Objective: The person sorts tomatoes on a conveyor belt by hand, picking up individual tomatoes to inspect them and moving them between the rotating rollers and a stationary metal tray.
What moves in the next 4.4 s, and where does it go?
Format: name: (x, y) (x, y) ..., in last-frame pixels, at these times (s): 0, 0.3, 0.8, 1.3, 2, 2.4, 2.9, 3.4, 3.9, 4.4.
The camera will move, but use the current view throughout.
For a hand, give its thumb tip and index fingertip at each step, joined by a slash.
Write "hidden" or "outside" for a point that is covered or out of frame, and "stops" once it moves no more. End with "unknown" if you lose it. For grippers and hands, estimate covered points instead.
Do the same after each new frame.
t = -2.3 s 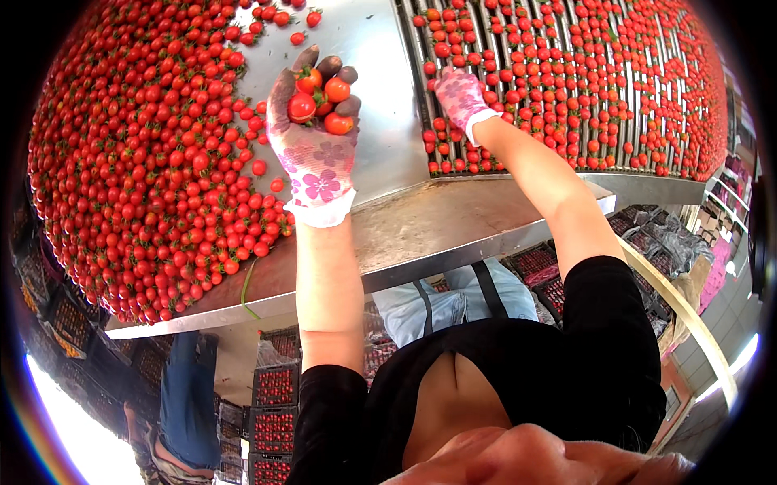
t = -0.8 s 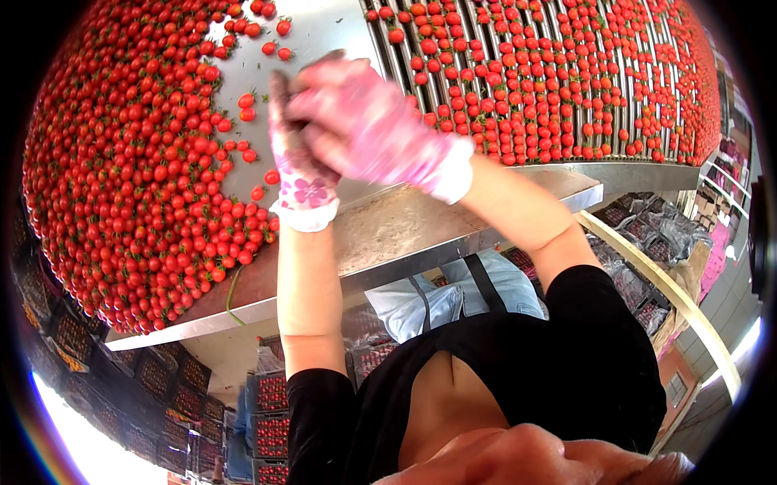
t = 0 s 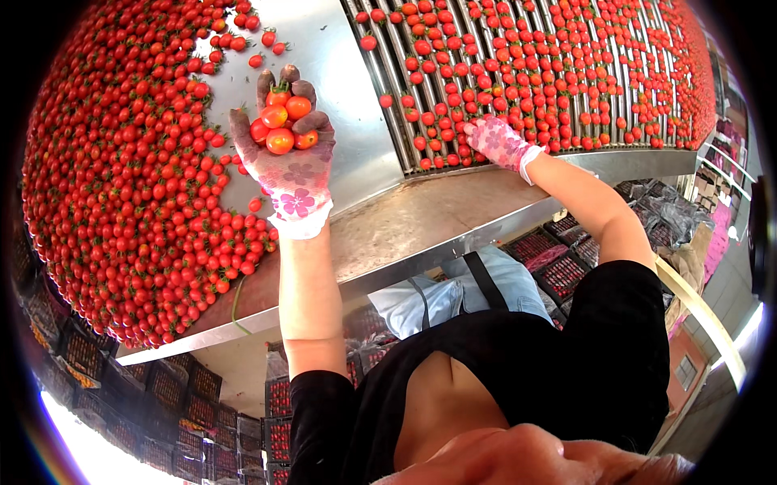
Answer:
handful of cherry tomatoes: (283, 122) (276, 123) (300, 119) (322, 112) (513, 253) (575, 238) hidden hidden hidden hidden
orange-red cherry tomato: hidden (470, 118) (333, 42) hidden hidden hidden hidden hidden hidden hidden
left hand: (229, 117)/(262, 78) (227, 118)/(259, 80) (250, 109)/(286, 81) (340, 103)/(296, 78) (281, 134)/(255, 82) (283, 108)/(280, 82) (288, 103)/(277, 83) (319, 107)/(297, 80) (324, 113)/(293, 82) (163, 134)/(133, 128)
right hand: (477, 140)/(473, 139) (481, 133)/(474, 128) (324, 61)/(307, 44) (332, 93)/(298, 89) (526, 217)/(498, 232) (584, 238)/(574, 239) (460, 182)/(455, 180) (361, 223)/(358, 202) (344, 217)/(333, 194) (345, 205)/(337, 179)

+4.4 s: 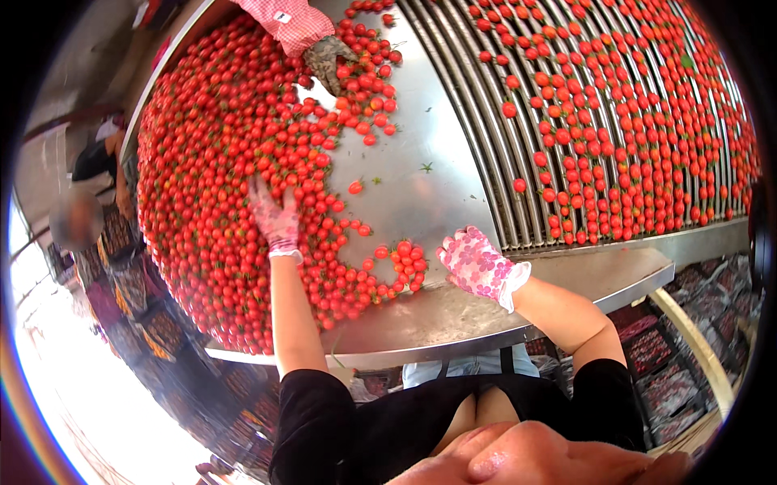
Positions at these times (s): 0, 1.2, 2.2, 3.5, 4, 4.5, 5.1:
left hand: (290, 186)/(259, 175) (439, 249)/(443, 217) (386, 169)/(362, 155) (386, 171)/(362, 156) (383, 169)/(359, 153) (491, 208)/(517, 204) (468, 146)/(461, 135)
right hand: (454, 277)/(450, 252) (450, 282)/(451, 273) (461, 189)/(455, 161) (503, 235)/(508, 213) (458, 278)/(457, 264) (441, 273)/(440, 250) (439, 275)/(436, 250)

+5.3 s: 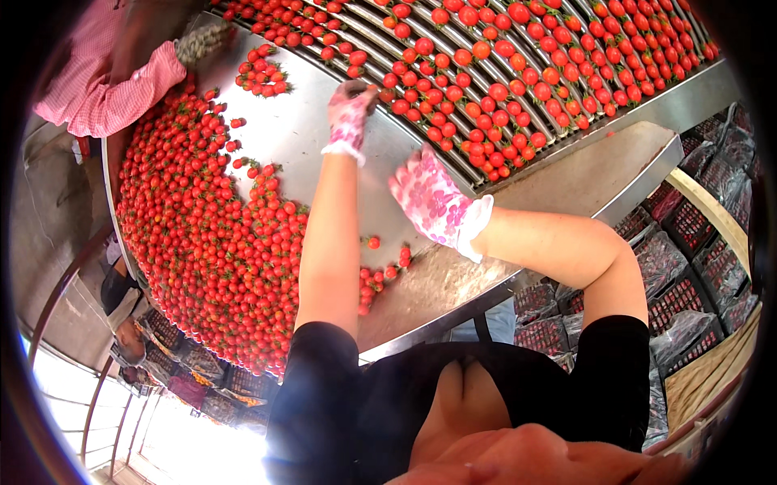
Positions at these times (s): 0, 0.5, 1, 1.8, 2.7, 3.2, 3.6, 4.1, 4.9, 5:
handful of cherry tomatoes: hidden (382, 169) (375, 188) (364, 219) (403, 163) (386, 202) (385, 179) (385, 183) (382, 216) (379, 217)
left hand: (377, 87)/(371, 87) (340, 132)/(346, 121) (477, 126)/(476, 114) (489, 106)/(482, 123) (392, 180)/(384, 145) (461, 58)/(457, 37) (332, 87)/(334, 74) (293, 86)/(300, 62) (497, 87)/(502, 41) (496, 117)/(511, 79)
right hand: (405, 225)/(391, 194) (372, 167)/(358, 156) (357, 237)/(341, 237) (381, 235)/(369, 234) (398, 122)/(359, 136) (371, 201)/(347, 202) (382, 140)/(356, 163) (391, 136)/(353, 163) (375, 188)/(348, 211) (372, 190)/(346, 211)

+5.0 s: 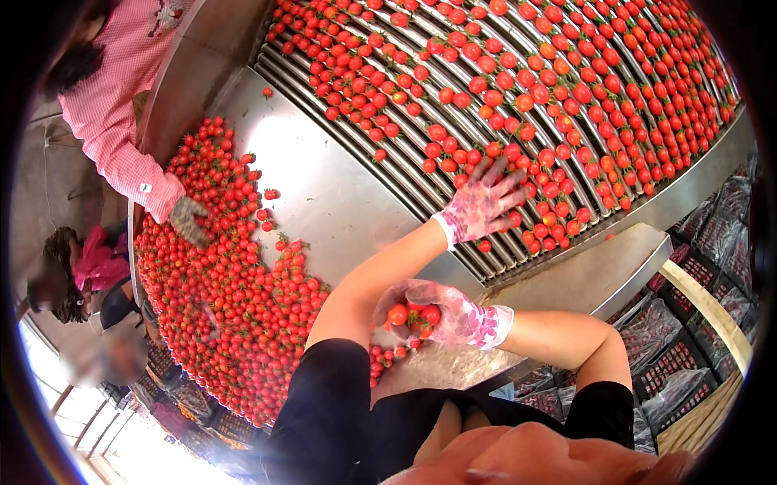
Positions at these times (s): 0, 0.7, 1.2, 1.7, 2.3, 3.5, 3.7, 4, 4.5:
handful of cherry tomatoes: (414, 318) (411, 325) (403, 330) (408, 334) (403, 342) (405, 346) (406, 344) stops
left hand: (513, 220)/(531, 186) (448, 210)/(448, 175) (278, 326)/(263, 334) (332, 232)/(307, 224) (500, 286)/(519, 269) (438, 242)/(432, 226) (453, 244)/(457, 234) (442, 198)/(438, 175) (442, 205)/(432, 173)
right hand: (411, 295)/(383, 309) (399, 300)/(379, 318) (398, 311)/(377, 323) (403, 318)/(382, 329) (400, 323)/(380, 339) (397, 339)/(377, 350) (399, 340)/(379, 350) (405, 335)/(386, 348) (400, 330)/(381, 344)

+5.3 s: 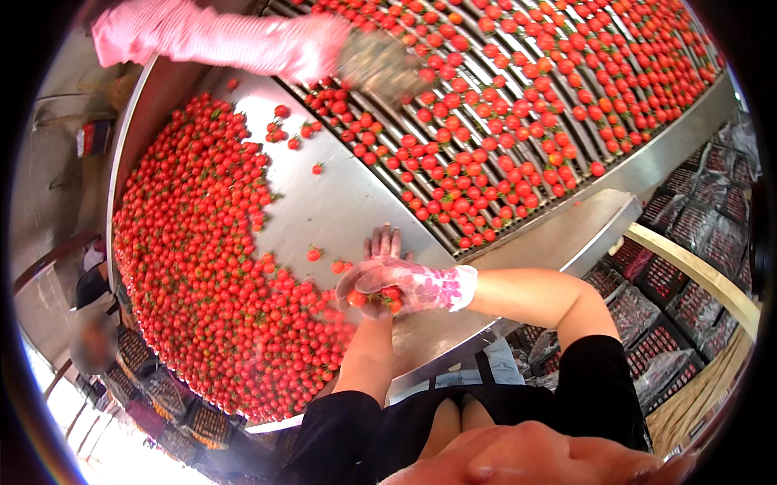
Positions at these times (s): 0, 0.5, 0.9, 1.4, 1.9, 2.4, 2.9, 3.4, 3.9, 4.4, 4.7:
handful of cherry tomatoes: (375, 298) (574, 93) (551, 282) hidden hidden hidden hidden hidden hidden hidden hidden
red cherry tomato: hidden hidden hidden hidden (548, 32) (477, 109) hidden hidden hidden hidden hidden
orange-red cherry tomato: hidden hidden hidden hidden hidden hidden hidden (534, 54) (348, 169) hidden hidden
left hand: (410, 257)/(394, 230) (409, 252)/(395, 229) (407, 253)/(393, 230) (408, 252)/(395, 229) (405, 254)/(390, 230) (403, 254)/(389, 232) (398, 164)/(400, 151) (544, 60)/(527, 47) (352, 164)/(358, 158) (293, 248)/(270, 240) (259, 287)/(239, 300)
right hand: (364, 269)/(341, 273) (567, 65)/(562, 56) (548, 295)/(542, 291) (632, 272)/(628, 267) (547, 40)/(557, 28) (474, 114)/(472, 103) (429, 227)/(431, 228) (416, 244)/(407, 240) (396, 180)/(393, 140) (401, 194)/(398, 189) (404, 201)/(401, 196)

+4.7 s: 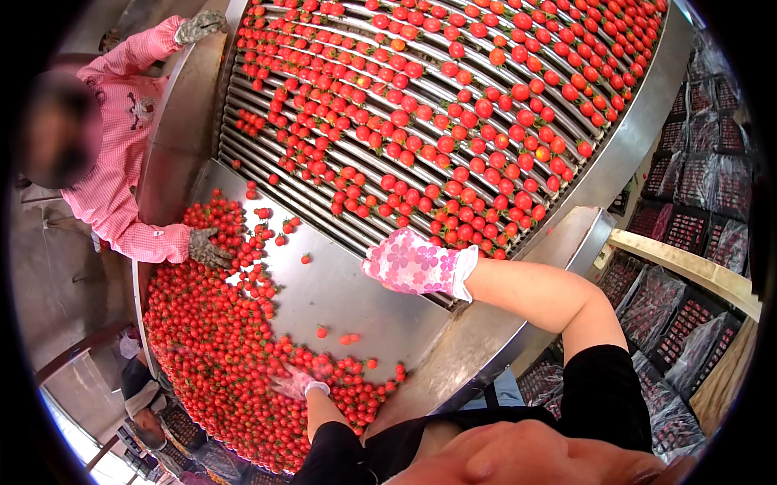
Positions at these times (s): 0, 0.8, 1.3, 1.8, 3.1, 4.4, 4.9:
handful of cherry tomatoes: hidden hidden hidden hidden (309, 391) (308, 365) (303, 373)
left hand: (287, 363)/(271, 377) (402, 25)/(391, 10) (390, 53)/(388, 50) (366, 305)/(380, 284) (300, 375)/(286, 379) (288, 367)/(292, 347) (290, 371)/(290, 361)
right hand: (387, 269)/(383, 266) (415, 300)/(414, 298) (407, 293)/(406, 288) (389, 321)/(379, 311) (264, 328)/(248, 316) (297, 335)/(280, 344) (289, 352)/(271, 346)

